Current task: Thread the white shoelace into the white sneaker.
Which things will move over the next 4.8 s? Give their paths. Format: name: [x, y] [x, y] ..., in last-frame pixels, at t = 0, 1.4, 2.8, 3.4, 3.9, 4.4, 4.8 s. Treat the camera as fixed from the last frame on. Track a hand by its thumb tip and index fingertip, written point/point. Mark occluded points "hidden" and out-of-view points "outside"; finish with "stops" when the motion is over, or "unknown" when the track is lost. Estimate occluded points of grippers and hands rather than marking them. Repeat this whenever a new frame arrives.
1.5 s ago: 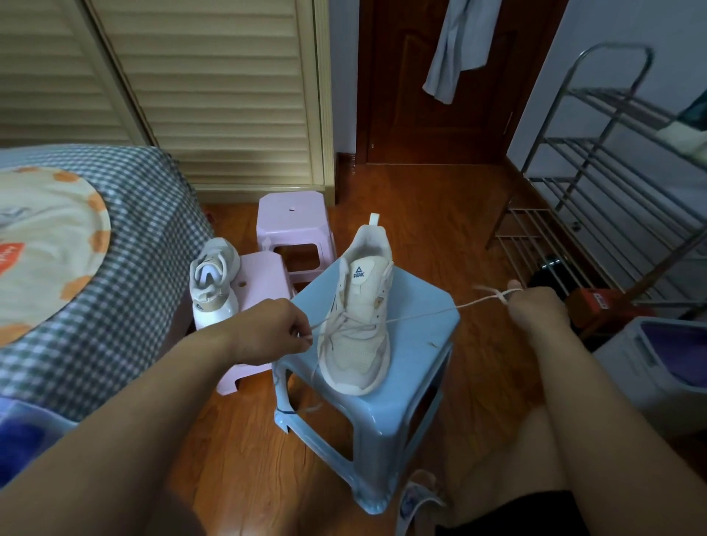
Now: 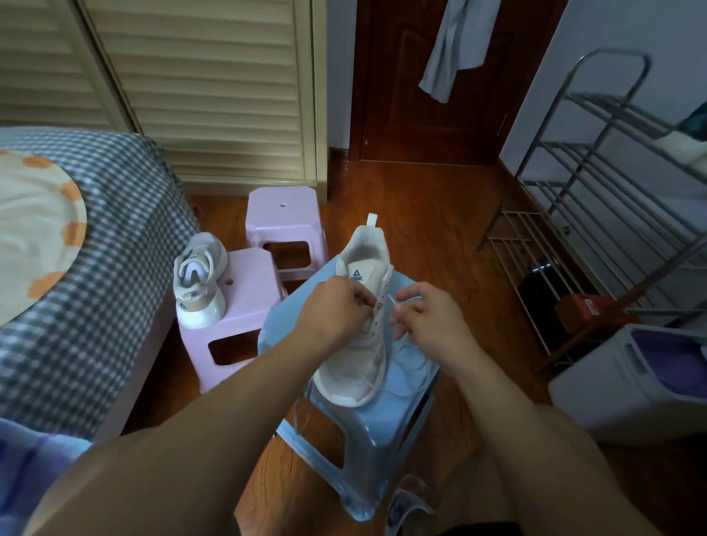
white sneaker: [358, 320] [352, 320] [377, 325] [375, 324] [372, 328] stops
white shoelace: [376, 329] [345, 325] [370, 328] [360, 326] [355, 334] [348, 351] [341, 368]
left hand: [367, 302]/[376, 301] [205, 268]/[201, 266] [344, 315]/[347, 338] [277, 264]/[286, 263] [125, 273]/[122, 272] [314, 346]/[312, 368] [335, 312]/[348, 316]
right hand: [399, 306]/[396, 303] [407, 321]/[375, 290] [383, 310]/[387, 300] [372, 313]/[373, 309] [368, 305]/[364, 294] [361, 311]/[349, 318] [341, 321]/[346, 319]

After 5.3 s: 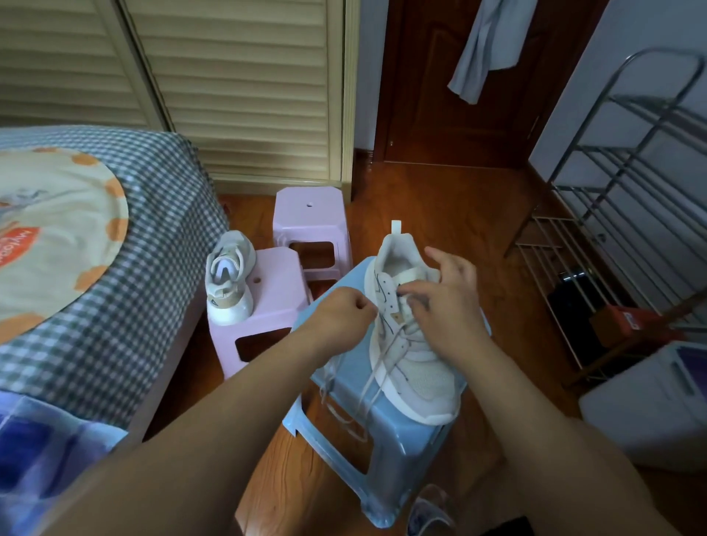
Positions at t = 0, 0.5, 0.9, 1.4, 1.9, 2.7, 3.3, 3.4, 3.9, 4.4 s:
white sneaker: [410, 332] [408, 333] [402, 335] [400, 334] [394, 338] stops
left hand: [370, 305]/[368, 323] [378, 303]/[381, 310] [373, 305]/[374, 310] [380, 292]/[375, 306] [393, 285]/[410, 283] [392, 288]/[397, 293] [381, 302]/[384, 296] [379, 301]/[380, 293] [390, 299]/[390, 302] [393, 306]/[392, 305]
right hand: [414, 296]/[399, 292] [394, 310]/[386, 300] [392, 310]/[382, 310] [387, 306]/[383, 315] [426, 276]/[423, 282] [417, 274]/[409, 277] [413, 276]/[404, 277] [415, 276]/[406, 276] [411, 277]/[403, 276] [409, 315]/[406, 303]

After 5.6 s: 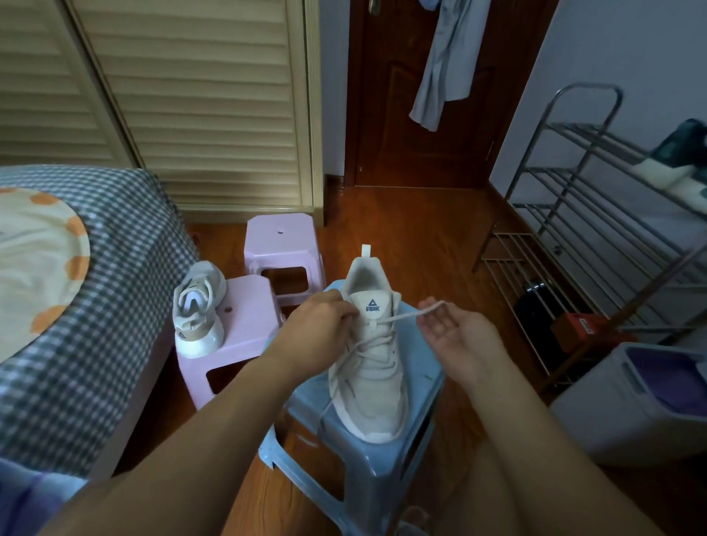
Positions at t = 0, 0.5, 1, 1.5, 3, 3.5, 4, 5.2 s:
white sneaker: [369, 351] [371, 351] [373, 349] [374, 351] [353, 366] stops
white shoelace: [371, 340] [372, 341] [372, 345] [377, 340] [363, 361] [358, 345] [353, 345] [355, 354]
left hand: [350, 310]/[359, 307] [361, 305]/[356, 323] [353, 304]/[353, 322] [352, 304]/[344, 323] [373, 318]/[386, 325] [329, 281]/[339, 284] [242, 277]/[247, 271] [326, 287]/[334, 299]
right hand: [443, 309]/[432, 305] [411, 312]/[419, 325] [377, 326]/[385, 324] [429, 314]/[431, 314] [384, 327]/[385, 330] [419, 333]/[381, 309] [414, 340]/[377, 311] [378, 275]/[369, 295]

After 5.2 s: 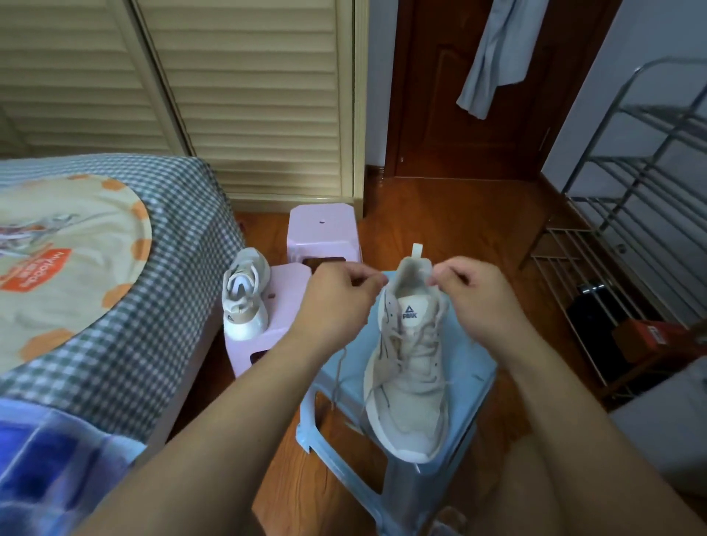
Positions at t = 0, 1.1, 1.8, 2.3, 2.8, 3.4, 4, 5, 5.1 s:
white shoelace: [407, 348] [405, 355] [395, 359] [395, 357] [402, 346] [409, 346] [376, 369] [437, 360] [438, 361]
left hand: [379, 277]/[387, 290] [383, 322]/[389, 313] [384, 316]/[389, 308] [379, 307]/[386, 307] [218, 269]/[216, 262] [372, 303]/[370, 312] [386, 300]/[411, 280] [431, 349]/[436, 350] [438, 352]/[441, 352]
right hand: [434, 267]/[424, 287] [407, 304]/[402, 299] [395, 289]/[393, 294] [405, 293]/[400, 298] [416, 286]/[405, 302] [434, 296]/[420, 287] [387, 346]/[375, 323] [460, 361]/[455, 361] [454, 360]/[450, 360]

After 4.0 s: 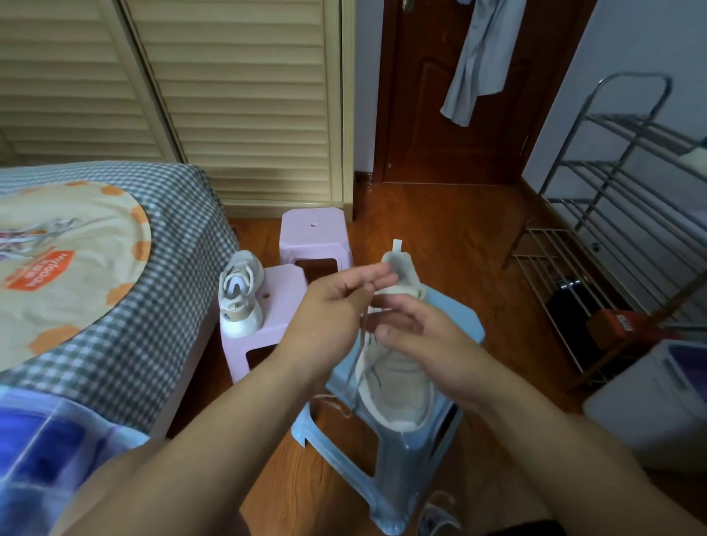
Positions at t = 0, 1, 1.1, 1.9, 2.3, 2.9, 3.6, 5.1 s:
white shoelace: [366, 345] [421, 343] [423, 344] [419, 342] [420, 338] [398, 336] [406, 338] [390, 341]
left hand: [372, 284]/[394, 267] [416, 332]/[420, 334] [422, 335]/[425, 336] [420, 339]/[425, 333] [417, 342]/[419, 339] [229, 287]/[239, 268] [397, 336]/[389, 340] [332, 324]/[348, 333]
right hand: [375, 325]/[364, 306] [442, 344]/[437, 343] [437, 343]/[433, 343] [424, 346]/[424, 346] [426, 342]/[414, 314] [432, 352]/[413, 316] [460, 343]/[412, 310] [433, 324]/[410, 305]

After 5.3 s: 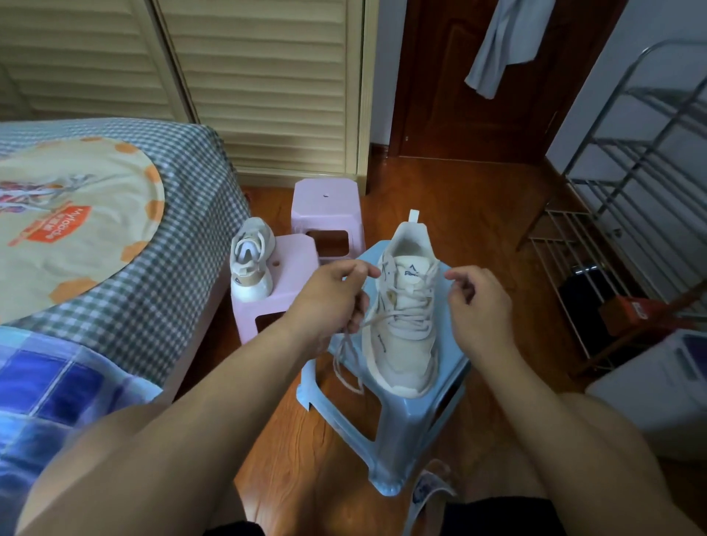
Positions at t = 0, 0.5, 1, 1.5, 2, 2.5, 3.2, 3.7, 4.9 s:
white shoelace: [402, 309] [405, 307] [395, 304] [393, 303] [402, 296] [417, 300] [415, 302] [412, 308] [431, 306]
left hand: [361, 265]/[381, 278] [375, 295]/[375, 302] [384, 291]/[384, 302] [387, 295]/[389, 302] [396, 298]/[405, 286] [404, 299]/[407, 284] [407, 301]/[406, 283] [420, 321]/[409, 284] [430, 284]/[434, 279]
right hand: [457, 283]/[445, 273] [446, 281]/[435, 273] [409, 301]/[403, 292] [400, 300]/[393, 290] [398, 292]/[395, 293] [543, 260]/[539, 260] [536, 285]/[550, 278] [431, 299]/[434, 293] [446, 289]/[441, 293]

